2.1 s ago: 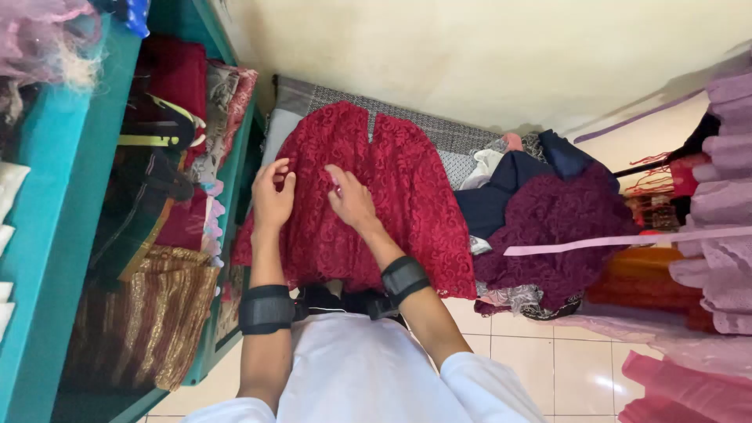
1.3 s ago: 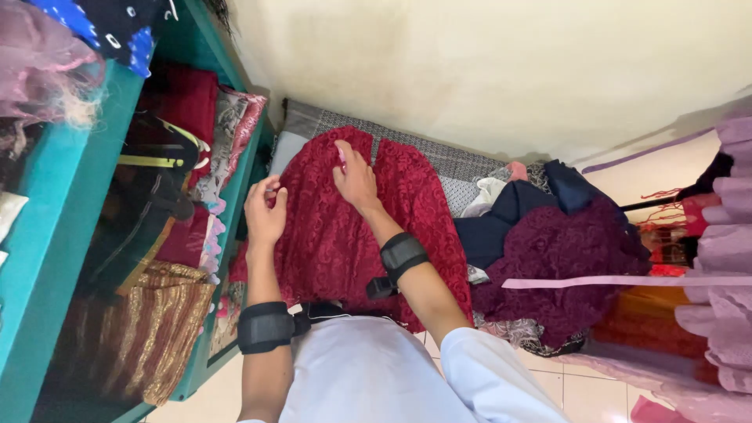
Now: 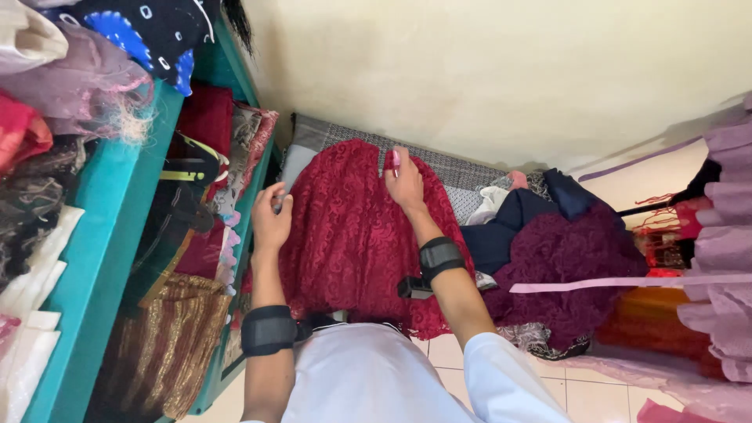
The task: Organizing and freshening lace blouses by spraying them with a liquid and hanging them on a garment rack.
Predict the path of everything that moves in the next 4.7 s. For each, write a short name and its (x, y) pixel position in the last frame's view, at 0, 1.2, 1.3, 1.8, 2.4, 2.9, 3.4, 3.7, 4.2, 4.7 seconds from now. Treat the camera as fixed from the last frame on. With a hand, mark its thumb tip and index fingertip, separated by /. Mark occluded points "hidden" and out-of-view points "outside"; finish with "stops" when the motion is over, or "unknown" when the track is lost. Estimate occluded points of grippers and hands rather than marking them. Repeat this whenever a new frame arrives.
small pink spray bottle: (396, 161) (470, 283) (471, 300) (487, 364) (499, 391) (496, 391) (495, 399) (488, 400) (482, 395) (473, 389)
left hand: (289, 196)/(284, 184) (319, 283)/(315, 267) (319, 305)/(316, 289) (335, 367)/(333, 350) (342, 380)/(342, 364) (343, 378)/(343, 361) (334, 381)/(334, 364) (330, 386)/(329, 369) (333, 381)/(332, 365) (325, 380)/(324, 362)
right hand: (390, 170)/(397, 147) (461, 288)/(476, 269) (461, 305)/(476, 285) (476, 367)/(494, 348) (489, 394)/(521, 374) (485, 395)/(504, 378) (485, 401)/(512, 385) (477, 398)/(494, 385) (472, 398)/(488, 381) (462, 392)/(482, 373)

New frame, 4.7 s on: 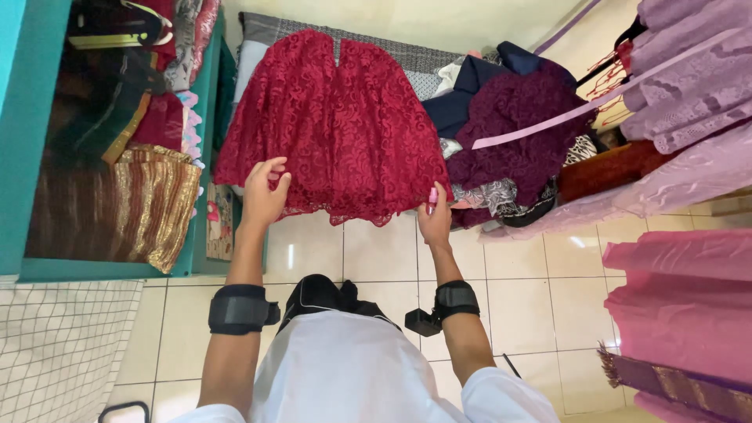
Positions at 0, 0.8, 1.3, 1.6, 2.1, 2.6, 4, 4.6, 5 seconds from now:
red lace blouse: (333, 127) (333, 127) (333, 127) (333, 127) (333, 127) (333, 127) (333, 127) (333, 111) (327, 102)
small pink spray bottle: (432, 197) (416, 195) (379, 188) (352, 176) (308, 174) (286, 168) (431, 56) stops
left hand: (287, 175)/(284, 158) (270, 175)/(265, 158) (256, 152)/(253, 134) (251, 149)/(247, 130) (237, 149)/(232, 130) (235, 139)/(230, 121) (287, 52)/(281, 38) (281, 45)/(257, 21) (299, 34)/(288, 23)
right hand: (423, 203)/(437, 179) (404, 200)/(416, 180) (364, 197)/(372, 172) (332, 181)/(341, 156) (287, 181)/(288, 155) (267, 180)/(268, 141) (440, 9)/outside (379, 51)/(385, 44) (357, 24)/(361, 24)

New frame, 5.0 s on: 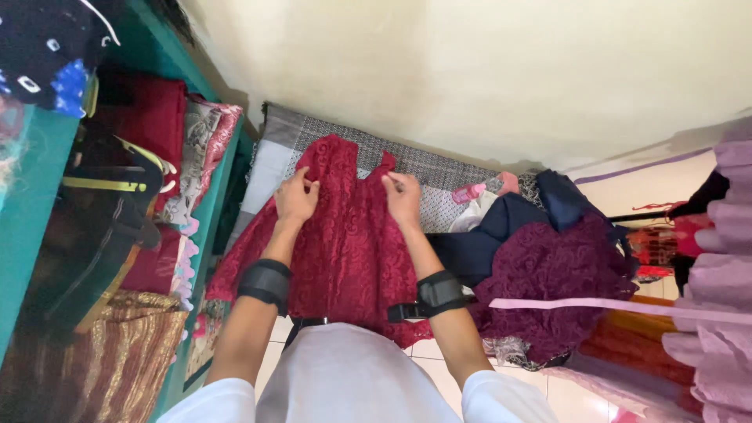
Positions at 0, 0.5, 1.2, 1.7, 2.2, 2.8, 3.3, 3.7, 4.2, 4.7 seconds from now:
red lace blouse: (341, 237) (324, 242) (326, 235) (312, 248) (295, 263) (286, 296) (272, 353) outside outside (357, 283)
left hand: (317, 183)/(307, 167) (321, 197)/(307, 188) (308, 213)/(294, 198) (256, 217)/(243, 203) (217, 221)/(207, 207) (180, 286)/(169, 275) (156, 405)/(146, 403) outside outside (255, 219)/(268, 214)
right hand: (384, 178)/(389, 175) (355, 194)/(356, 185) (321, 151)/(313, 139) (355, 157)/(350, 159) (384, 199)/(376, 191) (381, 253)/(373, 250) (410, 353)/(410, 345) outside outside (463, 231)/(477, 239)

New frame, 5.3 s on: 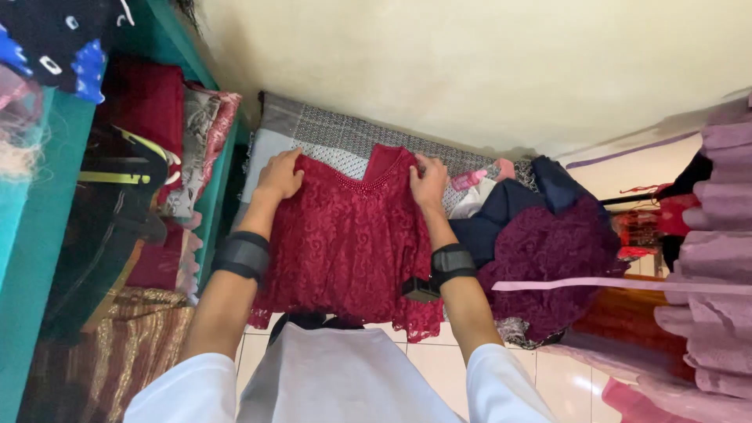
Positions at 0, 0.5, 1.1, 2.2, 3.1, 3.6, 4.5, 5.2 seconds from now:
red lace blouse: (350, 241) (347, 245) (325, 249) stops
left hand: (301, 173)/(298, 147) (322, 190)/(307, 160) (297, 251)/(278, 230) (108, 295)/(74, 283) (138, 351)/(107, 353) (157, 364)/(121, 368) (57, 333)/(7, 337) (38, 352)/outside
right hand: (412, 168)/(417, 156) (393, 194)/(396, 182) (393, 230)/(397, 214) (82, 253)/(87, 239) (136, 320)/(124, 306) (150, 345)/(135, 331) (48, 322)/(31, 311) (41, 287)/(19, 274)

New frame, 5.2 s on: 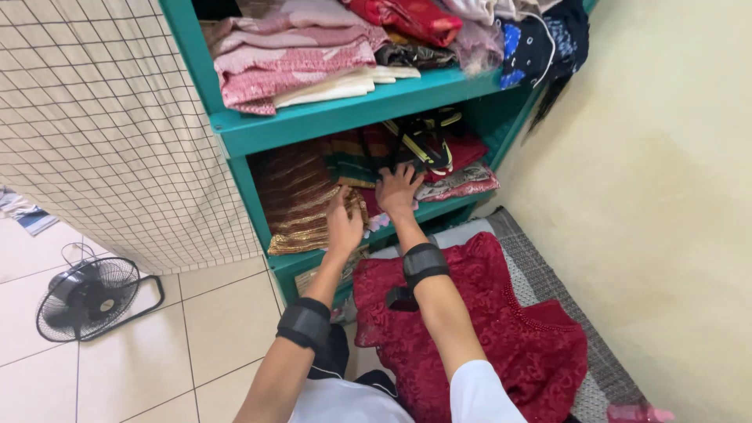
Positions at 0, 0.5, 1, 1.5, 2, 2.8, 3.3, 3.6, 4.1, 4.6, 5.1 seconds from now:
red lace blouse: (482, 329) (482, 329) (482, 329) (482, 329) (482, 329) (510, 347) (512, 345) (503, 351) (518, 345) (523, 337) (524, 334)
black plastic hanger: (405, 153) (398, 174) (477, 195) (600, 290) (625, 313) (664, 319) (651, 305) (660, 309) (641, 304) (669, 315) (646, 286)
left hand: (354, 201)/(345, 185) (362, 249)/(348, 231) (420, 259)/(405, 239) (506, 278)/(502, 266) (544, 275)/(548, 272) (534, 262)/(543, 261) (546, 275)/(534, 260) (535, 276)/(543, 270) (563, 264)/(584, 255) (579, 250)/(589, 244) (600, 259)/(612, 254)
right hand: (379, 182)/(384, 169) (378, 201)/(390, 194) (526, 269)/(531, 258) (661, 402)/(667, 390) (655, 368)/(667, 361) (673, 330)/(680, 351) (657, 308)/(670, 324) (666, 312)/(679, 328) (649, 307)/(665, 321) (672, 316)/(691, 334) (650, 286)/(653, 300)

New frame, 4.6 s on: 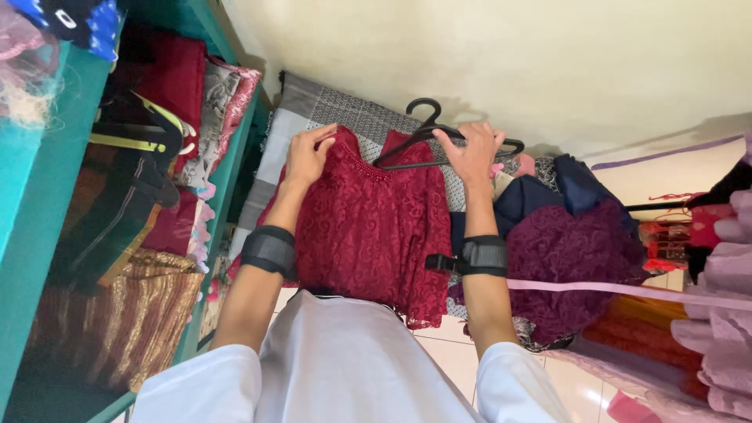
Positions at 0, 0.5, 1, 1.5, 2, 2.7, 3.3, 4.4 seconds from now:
red lace blouse: (364, 229) (363, 229) (352, 230) (351, 232) (339, 227) (355, 227) (361, 228) (366, 233)
black plastic hanger: (432, 136) (402, 124) (372, 136) (350, 138) (323, 127) (361, 130) (358, 142) (386, 143)
left hand: (332, 139)/(334, 123) (353, 132)/(358, 116) (349, 129)/(350, 108) (335, 140)/(331, 128) (308, 131)/(303, 121) (348, 134)/(343, 120) (340, 145)/(344, 133) (370, 150)/(368, 133)
right hand: (435, 134)/(456, 134) (404, 121)/(416, 126) (372, 137)/(383, 146) (429, 134)/(425, 136) (391, 156)/(402, 140) (421, 142)/(421, 135) (448, 156)/(448, 149) (419, 158)/(419, 150)

